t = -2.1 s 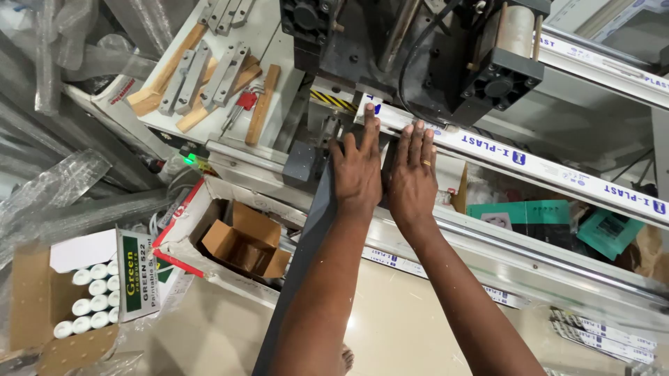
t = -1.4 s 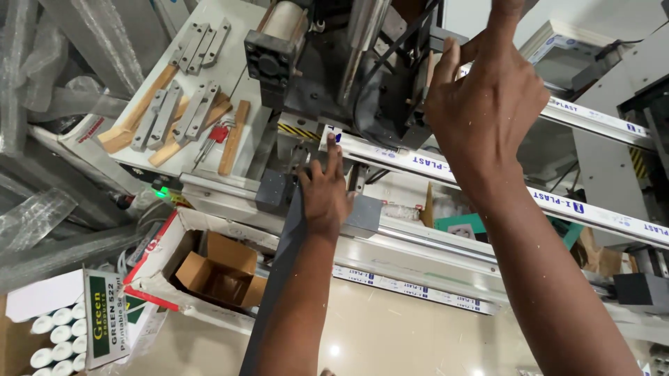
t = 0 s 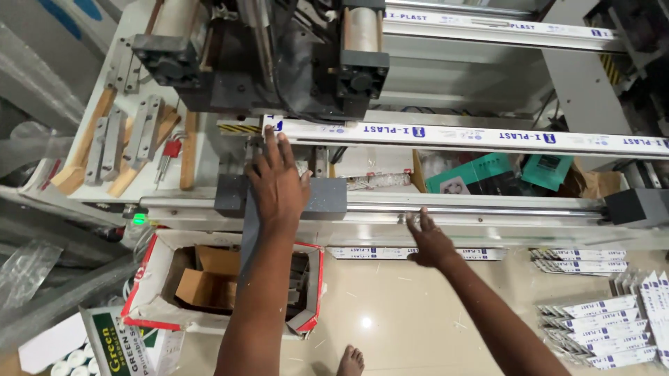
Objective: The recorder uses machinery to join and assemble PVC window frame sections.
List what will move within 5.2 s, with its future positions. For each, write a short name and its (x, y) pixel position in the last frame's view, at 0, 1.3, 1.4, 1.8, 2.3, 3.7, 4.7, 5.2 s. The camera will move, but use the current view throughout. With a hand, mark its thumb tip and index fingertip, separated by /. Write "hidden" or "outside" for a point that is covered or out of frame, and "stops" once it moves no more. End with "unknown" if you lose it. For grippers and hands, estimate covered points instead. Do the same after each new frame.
left hand: (307, 173)/(277, 132) (298, 174)/(281, 133) (295, 176)/(281, 133) (295, 176)/(281, 132) (295, 174)/(281, 130) (299, 175)/(286, 134) (295, 175)/(284, 140) (287, 178)/(275, 148)
right hand: (407, 259)/(406, 214) (419, 255)/(412, 206) (419, 255)/(411, 206) (419, 253)/(412, 205) (414, 254)/(410, 206) (412, 251)/(411, 206) (415, 253)/(409, 206) (405, 253)/(408, 207)

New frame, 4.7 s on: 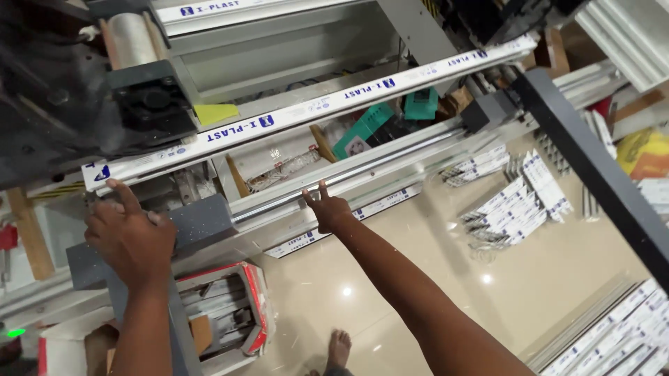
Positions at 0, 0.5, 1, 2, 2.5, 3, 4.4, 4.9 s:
white I-PLAST PVC profile: (337, 101) (334, 103) (360, 99) (375, 85) (377, 88) (423, 60) (562, 42) (562, 42)
left hand: (153, 216)/(114, 188) (152, 220)/(117, 196) (298, 175)/(302, 158) (401, 63)/(379, 71) stops
right hand: (326, 230)/(305, 190) (318, 234)/(305, 191) (421, 162)/(421, 165) (525, 60)/(526, 57) (562, 51)/(561, 53) (558, 44)/(561, 28) (645, 190)/(666, 181) outside

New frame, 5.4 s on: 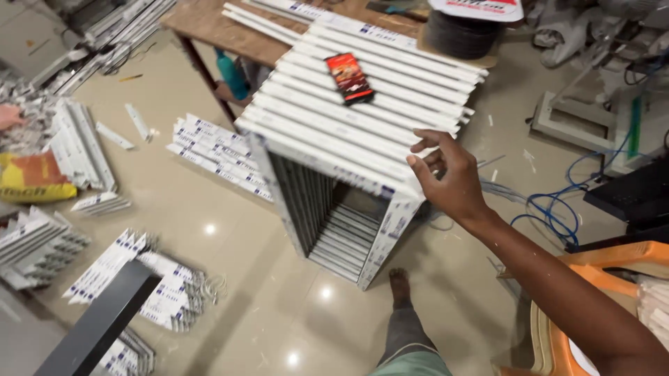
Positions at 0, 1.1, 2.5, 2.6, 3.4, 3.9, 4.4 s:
black and orange utility knife: hidden outside (289, 155) (237, 230) outside outside outside
left hand: (206, 347)/(194, 338) (278, 215)/(260, 219) (254, 246)/(233, 233) (205, 310)/(185, 288) outside outside outside
right hand: (411, 159)/(417, 133) (378, 7)/outside (290, 164)/(291, 148) (254, 228)/(257, 212) outside outside outside

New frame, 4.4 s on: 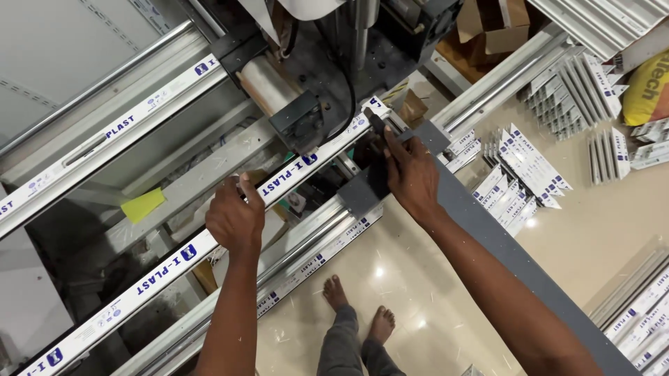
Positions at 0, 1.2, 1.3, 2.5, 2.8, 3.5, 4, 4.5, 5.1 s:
black and orange utility knife: (380, 129) (383, 127) (384, 127) (379, 129) (379, 127) (390, 127) stops
right hand: (387, 154)/(386, 131) (388, 158)/(388, 132) (388, 158)/(388, 132) (385, 158)/(384, 131) (385, 155)/(384, 129) (393, 153)/(395, 129) (395, 155)/(394, 128) (403, 158)/(399, 129) (397, 158)/(399, 131)

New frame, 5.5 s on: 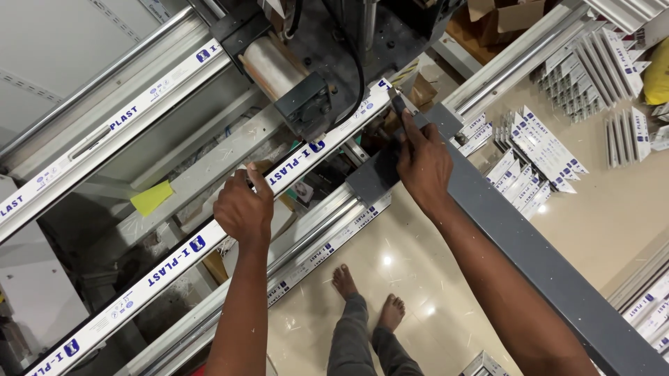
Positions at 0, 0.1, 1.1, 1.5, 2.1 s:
white I-PLAST PVC profile: (163, 273) (163, 273) (163, 275) (163, 277) (153, 285)
black and orange utility knife: (400, 109) (400, 108) (402, 107) (430, 108) (405, 177)
right hand: (405, 139)/(405, 112) (404, 140)/(405, 112) (407, 135)/(406, 109) (429, 126)/(433, 102) (409, 194)/(408, 177)

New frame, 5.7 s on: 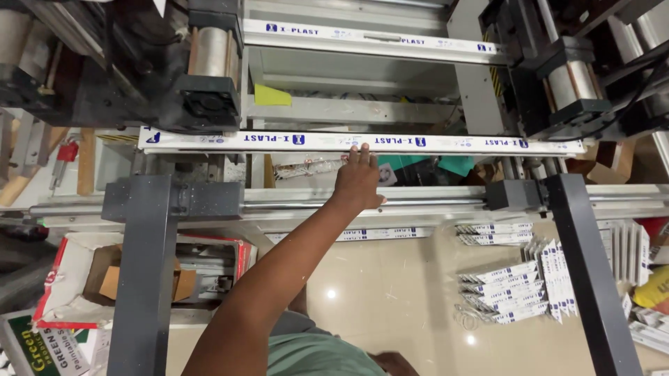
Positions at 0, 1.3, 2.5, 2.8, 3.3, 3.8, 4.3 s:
left hand: (383, 203)/(371, 155) (391, 202)/(376, 169) (297, 195)/(293, 157) (184, 214)/(150, 185) (193, 185)/(123, 171) (192, 189)/(130, 179) (177, 197)/(122, 182)
right hand: outside/(373, 371) (369, 354)/(349, 317) (431, 173)/(436, 142) (417, 170)/(414, 137) (360, 165)/(351, 137) (307, 170)/(290, 138) (416, 166)/(418, 134)

